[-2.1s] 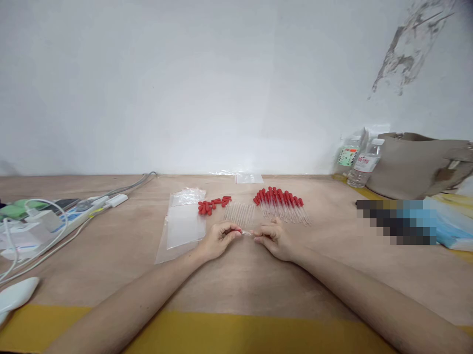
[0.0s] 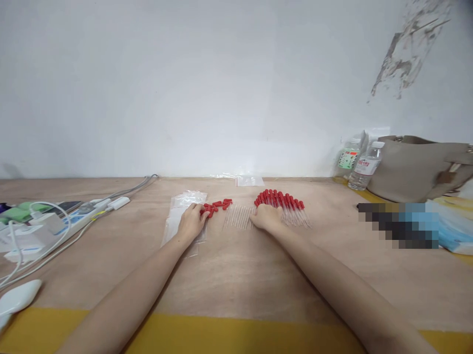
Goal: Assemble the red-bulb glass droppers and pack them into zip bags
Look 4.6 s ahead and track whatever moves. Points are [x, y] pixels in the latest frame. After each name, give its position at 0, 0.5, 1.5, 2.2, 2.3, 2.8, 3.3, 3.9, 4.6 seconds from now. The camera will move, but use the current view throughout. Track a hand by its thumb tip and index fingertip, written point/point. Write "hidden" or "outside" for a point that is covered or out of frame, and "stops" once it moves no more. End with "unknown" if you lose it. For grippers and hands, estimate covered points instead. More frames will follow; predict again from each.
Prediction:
red rubber bulb: hidden [204, 209] [239, 226] [240, 233] [240, 236] [238, 243] [238, 236] [247, 198] [254, 204]
clear glass dropper tube: hidden hidden [253, 227] [252, 235] [252, 237] [251, 240] [249, 237] [251, 207] hidden
left hand: [208, 211]/[207, 212] [206, 209]/[208, 208] [239, 230]/[242, 225] [242, 234]/[244, 235] [243, 237]/[245, 239] [246, 244]/[246, 244] [243, 239]/[245, 234] [210, 214]/[212, 213] [211, 211]/[211, 212]
right hand: [254, 214]/[258, 217] [255, 210]/[258, 216] [261, 233]/[256, 230] [258, 240]/[254, 239] [260, 239]/[255, 240] [257, 239]/[254, 242] [255, 240]/[251, 244] [251, 208]/[253, 214] [253, 212]/[256, 215]

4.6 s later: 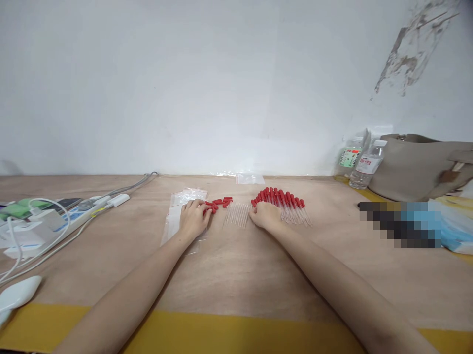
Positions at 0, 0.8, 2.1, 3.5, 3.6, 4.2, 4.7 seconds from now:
red rubber bulb: [205, 206] [239, 235] [239, 240] [254, 201] stops
clear glass dropper tube: hidden [257, 224] [253, 239] hidden hidden hidden hidden
left hand: [210, 209]/[211, 209] [243, 235]/[243, 239] [246, 242]/[248, 243] [214, 215]/[215, 211] [212, 213]/[213, 210] [207, 210]/[206, 211] [202, 209]/[205, 203]
right hand: [253, 210]/[256, 213] [262, 228]/[256, 223] [260, 239]/[258, 242] [256, 203]/[262, 207] [256, 204]/[262, 207] [250, 213]/[252, 217] [259, 202]/[259, 206]

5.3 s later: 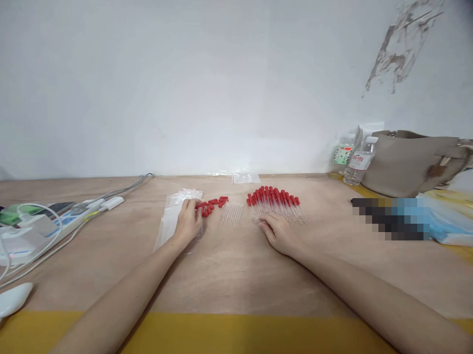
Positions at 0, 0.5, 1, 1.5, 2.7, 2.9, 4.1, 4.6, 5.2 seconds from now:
red rubber bulb: [197, 207] [237, 226] [235, 226] [237, 231] [243, 223] [255, 202] hidden hidden hidden
clear glass dropper tube: [258, 220] [250, 226] [249, 227] [247, 234] [253, 228] [260, 208] hidden hidden hidden
red rubber bulb: hidden hidden hidden hidden hidden hidden [200, 207] [233, 237] [236, 231]
clear glass dropper tube: hidden hidden hidden hidden hidden hidden hidden [261, 212] [248, 233]
left hand: [202, 209]/[205, 205] [236, 228]/[241, 225] [239, 228]/[240, 227] [240, 231]/[240, 232] [231, 227]/[232, 218] [214, 215]/[214, 212] [202, 211]/[205, 211] [229, 236]/[233, 237] [238, 232]/[239, 234]
right hand: [262, 224]/[258, 222] [256, 231]/[251, 228] [255, 231]/[251, 230] [252, 239]/[250, 240] [256, 230]/[252, 232] [263, 211]/[263, 216] [242, 210]/[245, 214] [262, 214]/[261, 212] [257, 240]/[252, 237]

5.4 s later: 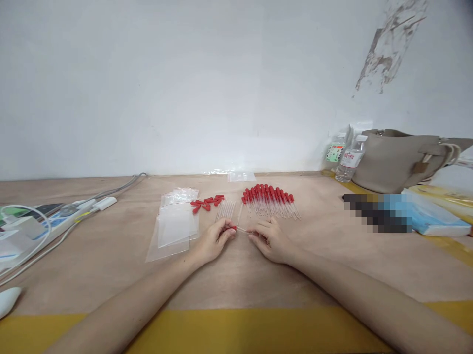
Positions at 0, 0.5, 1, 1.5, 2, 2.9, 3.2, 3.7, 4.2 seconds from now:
red rubber bulb: [232, 227] [232, 234] [232, 239] [232, 235] [250, 195] hidden hidden hidden hidden
clear glass dropper tube: [243, 230] [245, 234] [244, 238] [243, 235] [255, 201] hidden hidden hidden hidden
red rubber bulb: hidden hidden hidden hidden hidden [193, 207] [196, 206] [232, 224] [233, 226]
clear glass dropper tube: hidden hidden hidden hidden hidden hidden [242, 203] [245, 222] [244, 229]
left hand: [234, 229]/[235, 231] [237, 236]/[238, 239] [238, 240]/[240, 240] [238, 237]/[241, 235] [205, 213]/[206, 214] [197, 210]/[195, 209] [203, 209]/[203, 206] [235, 228]/[236, 224] [236, 229]/[237, 229]
right hand: [252, 237]/[246, 234] [254, 234]/[246, 234] [249, 236]/[251, 243] [247, 235]/[246, 244] [254, 198]/[257, 206] [239, 210]/[242, 214] [242, 208]/[244, 207] [250, 227]/[249, 226] [249, 234]/[246, 234]

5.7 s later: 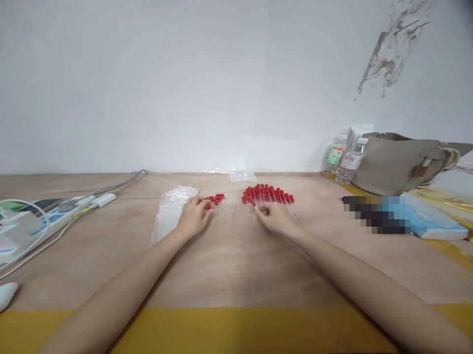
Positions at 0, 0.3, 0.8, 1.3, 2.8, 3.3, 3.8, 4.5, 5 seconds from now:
red rubber bulb: [251, 202] [254, 188] hidden hidden hidden hidden hidden hidden hidden
clear glass dropper tube: [257, 209] [257, 195] hidden hidden hidden hidden hidden hidden hidden
red rubber bulb: hidden hidden [209, 209] [215, 212] [237, 225] [237, 233] [235, 237] [254, 195] [249, 193]
clear glass dropper tube: hidden hidden hidden [233, 208] [247, 228] [249, 235] [249, 236] [260, 202] hidden
left hand: [212, 210]/[213, 204] [206, 209]/[205, 199] [208, 211]/[210, 207] [215, 212]/[216, 211] [242, 228]/[239, 225] [244, 235]/[243, 236] [243, 240]/[243, 238] [201, 208]/[207, 204] [202, 208]/[205, 206]
right hand: [258, 211]/[257, 216] [256, 193]/[259, 200] [235, 206]/[242, 210] [236, 208]/[237, 206] [255, 237]/[253, 238] [257, 237]/[252, 238] [254, 235]/[252, 241] [259, 201]/[263, 208] [252, 196]/[257, 200]

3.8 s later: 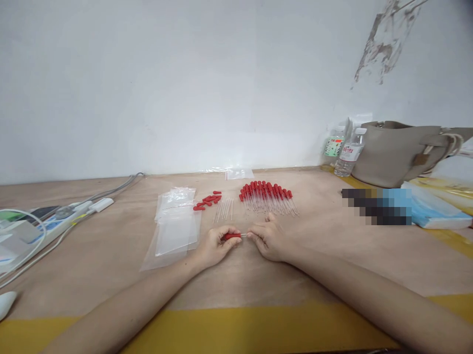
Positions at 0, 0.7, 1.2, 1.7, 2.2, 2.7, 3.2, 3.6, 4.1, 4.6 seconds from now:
red rubber bulb: [232, 236] [250, 192] [247, 191] hidden hidden hidden hidden hidden hidden hidden
clear glass dropper tube: [245, 235] [256, 199] hidden hidden hidden hidden hidden hidden hidden hidden
red rubber bulb: [198, 208] [198, 208] [197, 207] [196, 207] [194, 205] [220, 219] [228, 225] [229, 226] [229, 233] [228, 236]
clear glass dropper tube: hidden hidden hidden hidden [229, 210] [251, 215] [243, 226] [242, 229] [245, 232] [243, 235]
left hand: [240, 239]/[240, 237] [198, 209]/[204, 204] [199, 208]/[202, 207] [202, 210]/[199, 206] [198, 208]/[201, 200] [227, 221]/[227, 219] [235, 228]/[234, 225] [236, 228]/[235, 229] [237, 234]/[238, 236] [238, 237]/[241, 236]
right hand: [250, 234]/[250, 240] [255, 198]/[260, 206] [249, 194]/[254, 198] [230, 205]/[234, 209] [230, 207]/[232, 208] [254, 221]/[249, 216] [251, 232]/[249, 230] [250, 235]/[248, 236] [253, 231]/[247, 232] [247, 231]/[247, 241]

